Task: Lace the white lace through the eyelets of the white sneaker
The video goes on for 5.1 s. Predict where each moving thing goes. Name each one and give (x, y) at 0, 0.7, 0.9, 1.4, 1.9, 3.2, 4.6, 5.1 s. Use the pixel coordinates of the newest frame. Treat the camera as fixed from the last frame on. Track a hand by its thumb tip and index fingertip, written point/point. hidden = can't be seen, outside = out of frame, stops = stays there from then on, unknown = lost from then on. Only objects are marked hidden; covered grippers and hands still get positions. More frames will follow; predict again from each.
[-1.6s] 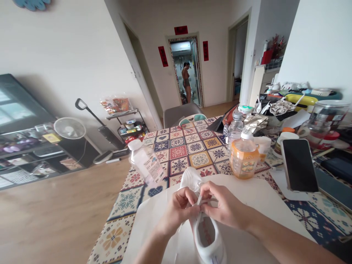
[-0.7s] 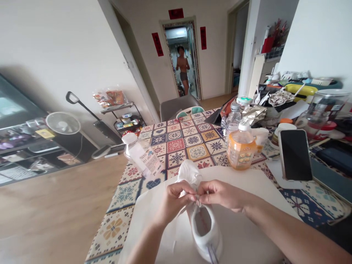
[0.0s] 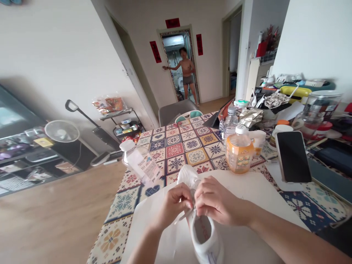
white shoelace: (193, 208) (194, 204) (193, 208) (208, 192) (197, 202) (193, 198) (200, 208) (198, 217)
left hand: (196, 202)/(191, 207) (191, 213)/(187, 207) (190, 217)/(189, 211) (201, 223)/(198, 213) (200, 219)/(196, 213) (191, 216)/(194, 192) (199, 204)/(195, 203) (169, 198)/(170, 196)
right hand: (196, 211)/(199, 215) (195, 213)/(202, 209) (192, 217)/(195, 211) (220, 190)/(214, 186) (206, 213)/(204, 205) (203, 188)/(205, 194) (204, 206)/(198, 206) (226, 169)/(232, 186)

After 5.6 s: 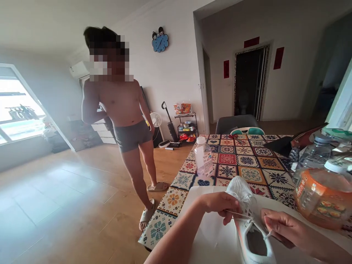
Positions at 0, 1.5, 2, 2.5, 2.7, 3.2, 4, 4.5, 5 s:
white shoelace: (251, 219) (250, 212) (249, 209) (250, 207) (250, 206) (249, 206) (246, 209) (248, 210) (250, 212)
left hand: (244, 205)/(238, 218) (246, 211)/(242, 212) (249, 210)/(242, 208) (254, 211)/(246, 205) (251, 208)/(243, 204) (253, 211)/(242, 207) (253, 210)/(247, 207) (246, 205)/(242, 207) (241, 204)/(242, 211)
right hand: (262, 218)/(277, 239) (262, 215)/(255, 220) (250, 212)/(247, 209) (258, 211)/(250, 205) (256, 215)/(251, 207) (251, 213)/(249, 203) (251, 208)/(251, 209) (254, 224)/(257, 232) (259, 221)/(259, 227)

